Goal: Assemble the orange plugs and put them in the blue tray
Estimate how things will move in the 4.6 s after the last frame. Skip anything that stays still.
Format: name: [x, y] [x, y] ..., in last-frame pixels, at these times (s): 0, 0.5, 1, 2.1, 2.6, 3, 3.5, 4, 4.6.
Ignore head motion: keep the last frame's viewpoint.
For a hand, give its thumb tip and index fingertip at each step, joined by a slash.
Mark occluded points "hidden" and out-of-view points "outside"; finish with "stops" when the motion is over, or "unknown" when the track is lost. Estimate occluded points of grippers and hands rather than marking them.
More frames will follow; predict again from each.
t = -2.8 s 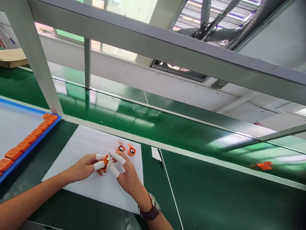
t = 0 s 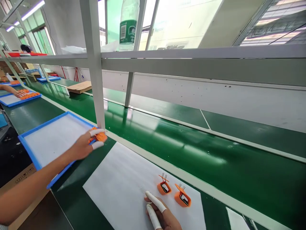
orange plug: [101, 137] [89, 131] hidden [92, 131] stops
orange plug: [182, 198] [182, 198] [182, 198] [139, 195] [140, 200] [139, 196] [138, 196] [141, 199] [141, 198]
left hand: [101, 143]/[103, 132] [90, 137]/[94, 131] [96, 132]/[97, 126] [145, 197]/[149, 197] [143, 200]/[146, 196] [142, 195]/[142, 191] [141, 199]/[146, 189] [140, 203]/[149, 196] [142, 201]/[149, 195]

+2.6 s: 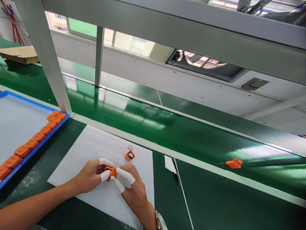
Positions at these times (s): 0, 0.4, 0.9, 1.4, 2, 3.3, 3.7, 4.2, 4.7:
orange plug: [111, 172] [110, 170] [109, 170] [111, 171] [110, 171] [37, 122] [44, 123] stops
orange plug: [234, 164] [234, 164] [234, 164] [234, 164] [234, 164] [234, 164] [234, 164] [234, 164] [169, 137]
left hand: [113, 172]/[116, 167] [112, 168]/[113, 165] [111, 172]/[116, 162] [111, 175]/[118, 166] [112, 173]/[118, 166] [43, 119]/[41, 119] [46, 120]/[45, 118] [116, 182]/[121, 185] [114, 180]/[119, 182]
right hand: [116, 176]/[117, 169] [117, 175]/[114, 167] [114, 176]/[112, 167] [112, 175]/[113, 162] [114, 172]/[114, 159] [113, 170]/[111, 161] [112, 172]/[110, 163] [157, 156]/[160, 145] [164, 139]/[170, 133]

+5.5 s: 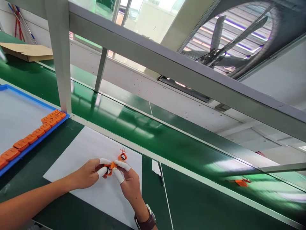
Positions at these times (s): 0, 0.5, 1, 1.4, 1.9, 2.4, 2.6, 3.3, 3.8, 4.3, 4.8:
orange plug: [109, 169] [110, 163] [112, 162] [112, 163] [112, 164] [113, 163] [113, 165] [112, 167] [113, 165] [111, 163] [45, 112]
left hand: [108, 170]/[116, 166] [109, 166]/[112, 165] [110, 167]/[113, 161] [108, 169]/[113, 162] [108, 170]/[112, 165] [109, 166]/[114, 162] [109, 168]/[113, 163] [108, 169]/[112, 163] [106, 169]/[112, 160] [106, 168]/[110, 163] [47, 121]/[43, 114]

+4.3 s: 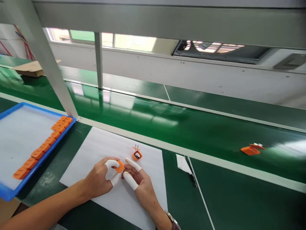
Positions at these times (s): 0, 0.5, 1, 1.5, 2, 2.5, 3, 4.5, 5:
orange plug: [119, 167] [46, 123] [46, 133] stops
orange plug: [137, 155] [137, 155] [137, 155] [137, 155] [136, 155] [112, 166] [114, 166] [118, 172] [118, 172]
orange plug: [252, 149] [252, 149] [252, 149] [252, 149] [252, 149] [252, 149] [198, 133] [169, 162] [169, 162]
left hand: [116, 172]/[119, 167] [48, 131]/[45, 125] [47, 137]/[46, 132] [38, 131]/[40, 124] [115, 173]/[123, 166] [116, 167]/[119, 168] [118, 167]/[121, 172] [116, 171]/[121, 166] [119, 174]/[123, 166]
right hand: [125, 172]/[126, 159] [124, 173]/[123, 161] [121, 173]/[121, 165] [119, 176]/[118, 167] [136, 162]/[143, 145] [158, 144]/[165, 131] [190, 130]/[196, 127] [121, 179]/[120, 170] [122, 179]/[119, 169]

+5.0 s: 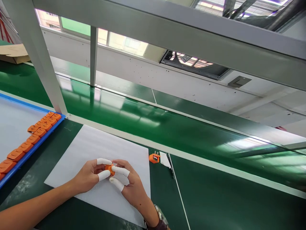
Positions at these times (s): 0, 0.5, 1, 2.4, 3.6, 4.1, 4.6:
right hand: [114, 176]/[112, 167] [116, 173]/[115, 159] [115, 174]/[114, 157] [114, 170]/[115, 156] [115, 174]/[115, 168] [118, 171]/[116, 167] [116, 176]/[113, 167]

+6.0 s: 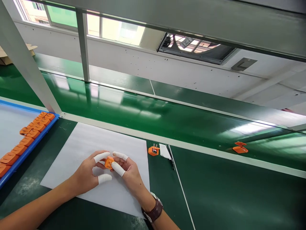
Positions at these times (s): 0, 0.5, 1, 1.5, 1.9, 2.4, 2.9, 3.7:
left hand: [108, 171]/[112, 154] [107, 170]/[112, 156] [106, 166]/[111, 161] [107, 170]/[110, 161] [106, 167]/[110, 161] [106, 166]/[111, 156] [108, 167]/[112, 157] [103, 165]/[110, 161]

